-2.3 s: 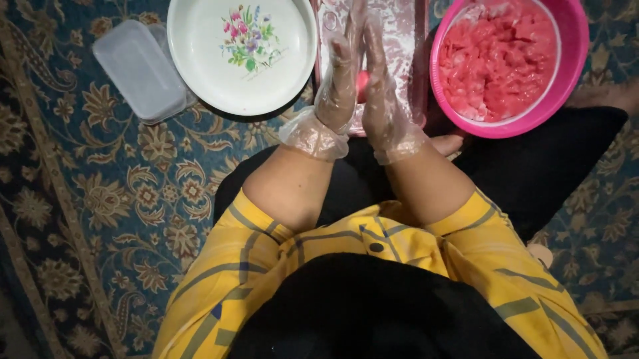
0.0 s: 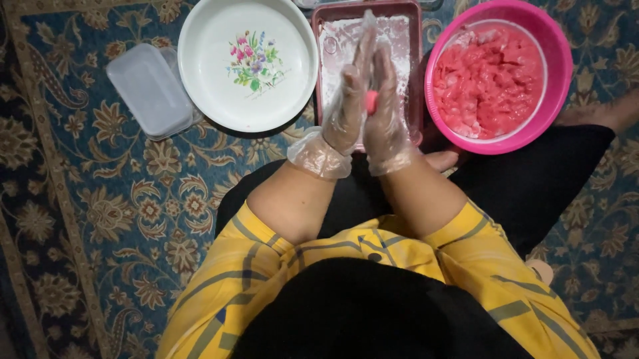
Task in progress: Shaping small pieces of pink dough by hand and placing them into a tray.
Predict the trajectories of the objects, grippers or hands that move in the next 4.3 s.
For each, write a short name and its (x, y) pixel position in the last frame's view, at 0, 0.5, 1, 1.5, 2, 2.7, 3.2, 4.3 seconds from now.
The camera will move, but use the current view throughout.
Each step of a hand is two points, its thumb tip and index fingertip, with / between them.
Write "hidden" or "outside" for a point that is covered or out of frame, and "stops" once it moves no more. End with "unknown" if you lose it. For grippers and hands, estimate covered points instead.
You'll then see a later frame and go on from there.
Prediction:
small pink dough ball: (371, 102) (359, 96) (359, 88) (359, 83) hidden hidden hidden hidden
left hand: (342, 78)/(368, 20) (346, 59)/(350, 17) (309, 44)/(312, 36) (312, 42)/(321, 39) (312, 43)/(314, 39) (324, 42)/(321, 48) (329, 57)/(336, 57) (321, 57)/(327, 48)
right hand: (367, 89)/(384, 54) (362, 93)/(348, 68) (373, 81)/(371, 73) (383, 62)/(382, 51) (346, 103)/(356, 70) (349, 132)/(345, 101) (343, 95)/(349, 65) (352, 120)/(355, 91)

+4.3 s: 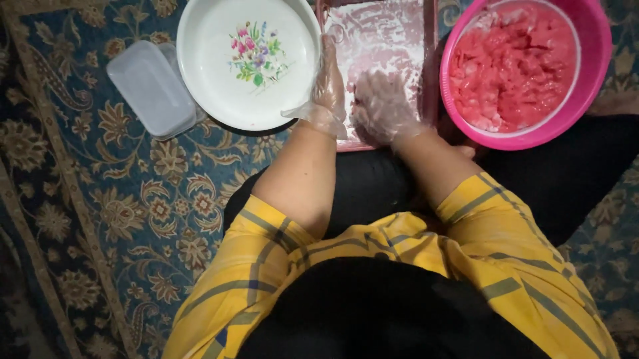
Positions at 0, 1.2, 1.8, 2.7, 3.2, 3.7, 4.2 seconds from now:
small pink dough ball: hidden hidden (364, 96) (359, 89) (356, 84) (368, 87) (380, 91)
right hand: (357, 109)/(360, 79) (359, 88)/(360, 62) (388, 109)/(385, 101) (358, 124)/(355, 121) (377, 92)/(374, 82) (360, 103)/(357, 81) (402, 100)/(402, 89)

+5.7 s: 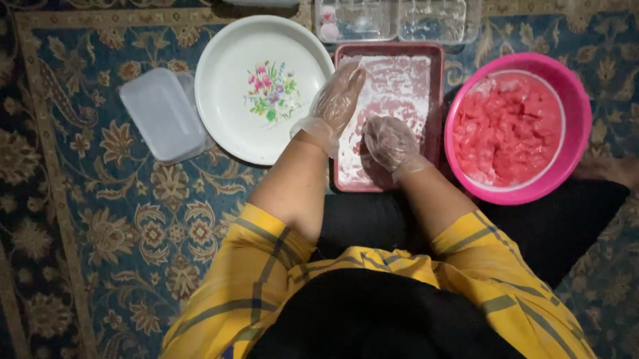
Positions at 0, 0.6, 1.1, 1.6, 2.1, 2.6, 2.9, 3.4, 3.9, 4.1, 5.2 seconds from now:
small pink dough ball: hidden (346, 6) outside outside (325, 22) stops
left hand: (363, 74)/(360, 62) (337, 75)/(334, 42) (337, 76)/(336, 46) (337, 77)/(335, 50) (335, 77)/(333, 51) (334, 79)/(329, 57) (339, 110)/(330, 87) (366, 158)/(362, 133) (423, 192)/(428, 168) (438, 194)/(441, 169) (439, 211)/(447, 178)
right hand: (366, 130)/(370, 127) (344, 15)/(346, 4) (352, 4)/outside (344, 6)/(329, 1) (358, 22)/(356, 30) (365, 31)/(361, 26) (380, 120)/(376, 125) (389, 171)/(387, 164) (475, 184)/(474, 175) (455, 181)/(461, 173) (461, 180)/(457, 175)

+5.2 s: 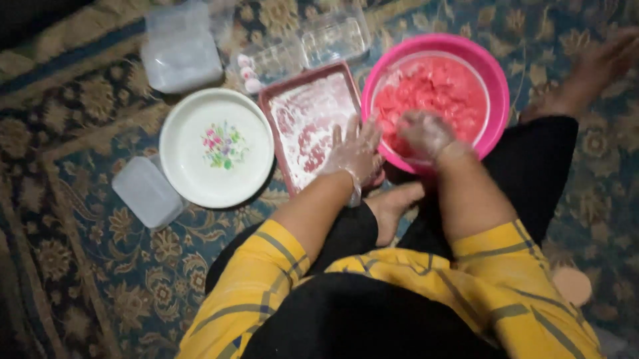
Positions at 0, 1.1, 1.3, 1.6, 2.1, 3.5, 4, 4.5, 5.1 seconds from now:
piece of pink dough: hidden hidden hidden hidden (410, 118) (417, 125) (377, 133) (352, 125) (371, 142)
left hand: (382, 160)/(379, 130) (378, 159)/(377, 128) (378, 160)/(378, 129) (379, 159)/(377, 129) (380, 158)/(378, 128) (381, 159)/(379, 128) (366, 125)/(379, 111) (354, 126)/(358, 107) (366, 137)/(373, 127)
right hand: (400, 131)/(399, 130) (396, 143)/(402, 134) (402, 140)/(404, 135) (410, 146)/(404, 131) (429, 117)/(416, 108) (415, 132)/(410, 129) (387, 130)/(388, 124) (421, 132)/(423, 124) (409, 144)/(407, 139)

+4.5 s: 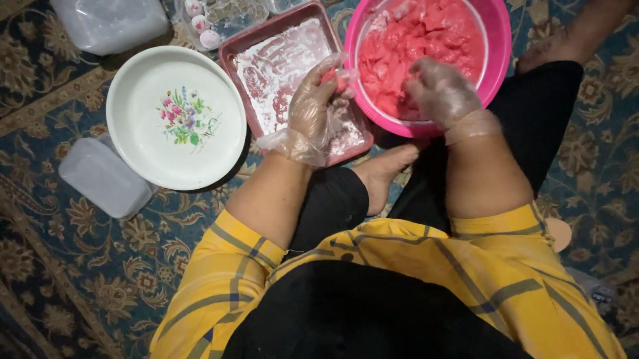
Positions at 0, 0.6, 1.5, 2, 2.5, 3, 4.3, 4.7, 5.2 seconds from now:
piece of pink dough: (334, 81) (356, 99) (359, 98) (362, 84) (346, 97) (331, 104) (332, 108) (326, 111) (328, 113)
left hand: (337, 81)/(339, 59) (351, 95)/(357, 82) (354, 99)/(365, 83) (357, 96)/(359, 60) (340, 94)/(341, 74) (324, 98)/(325, 95) (310, 120)/(308, 98) (323, 115)/(328, 114) (322, 113)/(325, 117)
right hand: (411, 85)/(413, 76) (398, 100)/(394, 94) (367, 97)/(358, 87) (365, 100)/(394, 74) (342, 109)/(340, 92) (333, 104)/(330, 81) (339, 111)/(335, 108) (339, 108)/(330, 106) (328, 116)/(328, 114)

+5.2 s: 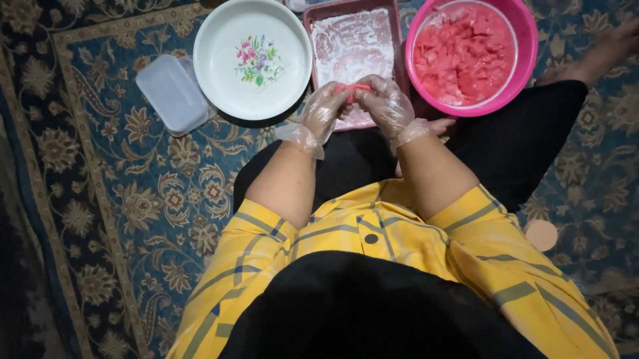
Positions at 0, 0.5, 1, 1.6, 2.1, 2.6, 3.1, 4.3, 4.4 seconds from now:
piece of pink dough: (352, 90) (359, 84) (364, 81) (344, 78) (355, 86) (356, 84) (360, 83) (353, 73) (342, 78)
left hand: (347, 88)/(348, 94) (340, 83)/(344, 86) (336, 85)/(334, 83) (353, 82)/(353, 87) (353, 91)/(355, 90) (359, 90)/(357, 90) (350, 88)/(349, 85) stops
right hand: (353, 92)/(353, 91) (371, 85)/(368, 82) (391, 77)/(394, 74) (349, 101)/(342, 88) (359, 89)/(357, 84) (356, 84)/(356, 89) (372, 86)/(370, 79) (349, 103)/(343, 84) (350, 101)/(342, 79)

